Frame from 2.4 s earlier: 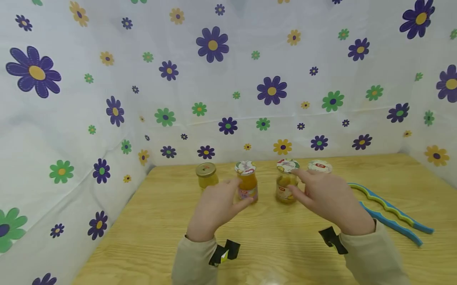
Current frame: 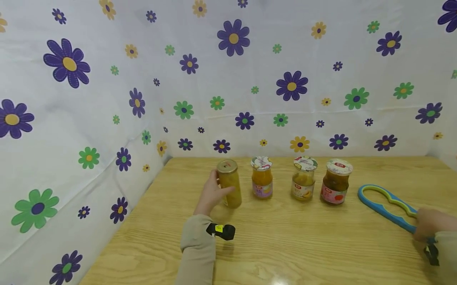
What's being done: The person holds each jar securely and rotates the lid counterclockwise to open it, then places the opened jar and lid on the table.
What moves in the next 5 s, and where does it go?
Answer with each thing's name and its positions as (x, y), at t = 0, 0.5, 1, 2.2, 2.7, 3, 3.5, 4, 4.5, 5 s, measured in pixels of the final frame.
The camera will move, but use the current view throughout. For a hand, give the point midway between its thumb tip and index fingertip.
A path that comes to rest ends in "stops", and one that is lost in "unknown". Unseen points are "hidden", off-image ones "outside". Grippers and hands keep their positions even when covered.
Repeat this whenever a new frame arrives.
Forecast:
tall glass jar of yellow fruit: (231, 188) (236, 189) (247, 198) (280, 221) stops
small gold lid: (227, 165) (232, 167) (245, 176) (280, 194) stops
left hand: (222, 175) (229, 173) (241, 181) (276, 200) (278, 202) (281, 201) stops

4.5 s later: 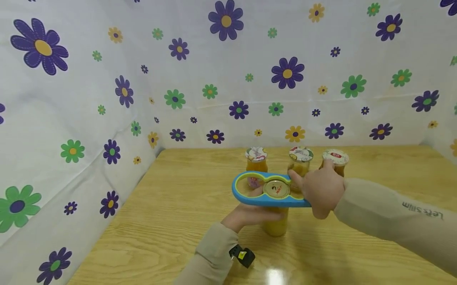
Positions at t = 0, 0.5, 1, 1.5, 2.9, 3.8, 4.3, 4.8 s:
tall glass jar of yellow fruit: (276, 217) (275, 218) (273, 205) (273, 203) (267, 197) (269, 212) (269, 219) (269, 220)
small gold lid: (276, 188) (276, 188) (273, 179) (272, 176) (268, 178) (273, 182) (273, 189) (273, 188)
blue and green jar opener: (280, 190) (279, 190) (276, 179) (276, 177) (270, 176) (274, 182) (274, 189) (274, 189)
left hand: (274, 196) (277, 195) (270, 185) (270, 184) (266, 178) (269, 190) (272, 199) (273, 201)
right hand: (291, 184) (290, 184) (283, 178) (280, 174) (286, 177) (288, 180) (284, 184) (286, 185)

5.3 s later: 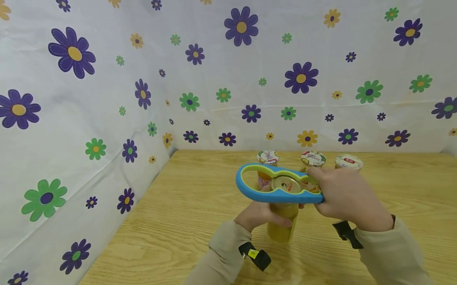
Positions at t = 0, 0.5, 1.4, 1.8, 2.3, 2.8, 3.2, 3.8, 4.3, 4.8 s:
tall glass jar of yellow fruit: (282, 216) (281, 216) (239, 188) (232, 185) (228, 183) (225, 177) (227, 176) stops
small gold lid: (286, 186) (286, 184) (289, 183) (287, 184) (283, 186) (265, 198) (252, 207) (231, 206) (225, 206) (223, 206)
blue and green jar opener: (287, 185) (287, 184) (289, 183) (287, 184) (283, 186) (269, 194) (253, 204) (242, 209) (238, 210) (237, 210)
left hand: (286, 201) (282, 198) (237, 170) (230, 170) (222, 169) stops
right hand: (302, 185) (300, 182) (302, 185) (301, 188) (295, 187) (278, 199) (262, 205) (246, 208) (237, 213) (234, 213)

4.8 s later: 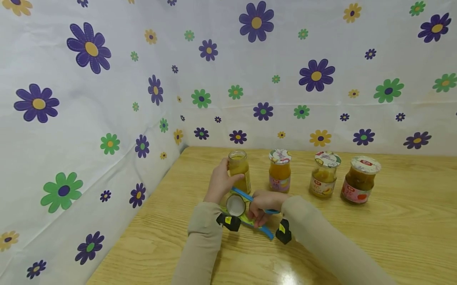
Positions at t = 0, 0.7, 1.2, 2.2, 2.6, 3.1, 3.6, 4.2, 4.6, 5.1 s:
small gold lid: (236, 205) (246, 204) stops
orange fruit jar with purple label: (280, 175) (280, 175) (280, 175) (280, 175) (280, 175) (280, 175) (282, 175) (282, 183) (281, 190) (281, 189)
white patterned lid: (280, 156) (280, 156) (280, 156) (280, 156) (280, 156) (280, 156) (280, 157) (280, 164) (278, 172) (280, 170)
blue and green jar opener: (247, 209) (247, 211) (252, 213) (296, 165) (304, 160) (326, 149) (330, 147) (320, 156) (310, 167) (307, 172)
left hand: (231, 165) (231, 165) (230, 165) (231, 165) (227, 160) (249, 152) (271, 159) (275, 169) (274, 176) (277, 174)
right hand: (244, 211) (242, 214) (254, 217) (294, 180) (302, 176) (324, 167) (330, 161) (326, 168) (318, 176) (317, 179)

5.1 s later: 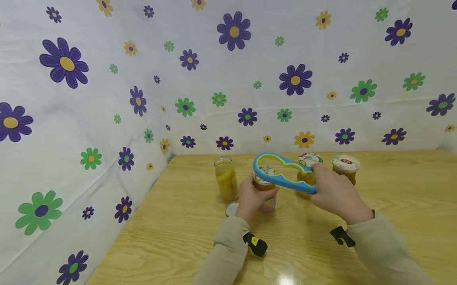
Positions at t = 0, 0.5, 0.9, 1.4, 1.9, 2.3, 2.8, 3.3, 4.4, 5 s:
orange fruit jar with purple label: (266, 192) (265, 191) (265, 192) (266, 191) (269, 192) (273, 197) (275, 205) (277, 198) (276, 196) (275, 194)
white patterned lid: (264, 173) (265, 169) (266, 168) (266, 168) (270, 168) (273, 171) (275, 176) (281, 161) hidden hidden
blue and green jar opener: (290, 174) (287, 176) (287, 177) (287, 176) (291, 176) (294, 176) (296, 181) (299, 171) (296, 178) (296, 180)
left hand: (263, 177) (262, 171) (264, 171) (265, 170) (268, 173) (271, 177) (272, 182) (276, 180) (275, 181) (270, 180)
right hand: (300, 180) (298, 182) (298, 184) (300, 184) (307, 183) (312, 184) (313, 182) (314, 182) (309, 193) (309, 193)

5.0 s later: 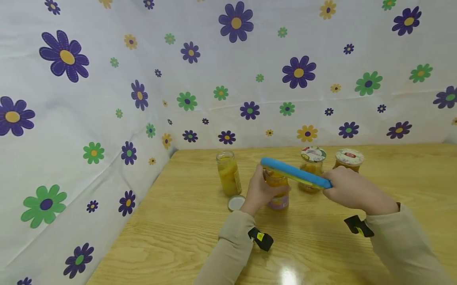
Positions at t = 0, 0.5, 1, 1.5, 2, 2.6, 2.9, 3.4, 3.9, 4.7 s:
orange fruit jar with purple label: (277, 188) (275, 184) (270, 176) stops
blue and green jar opener: (299, 175) (309, 174) (308, 192) (298, 206) (300, 210) (298, 211) (297, 211) (296, 212) (301, 203) (327, 167)
left hand: (272, 175) (269, 173) (260, 167) stops
right hand: (311, 187) (318, 189) (321, 202) (304, 211) (298, 210) (297, 212) (297, 212) (296, 212) (303, 206) (334, 180)

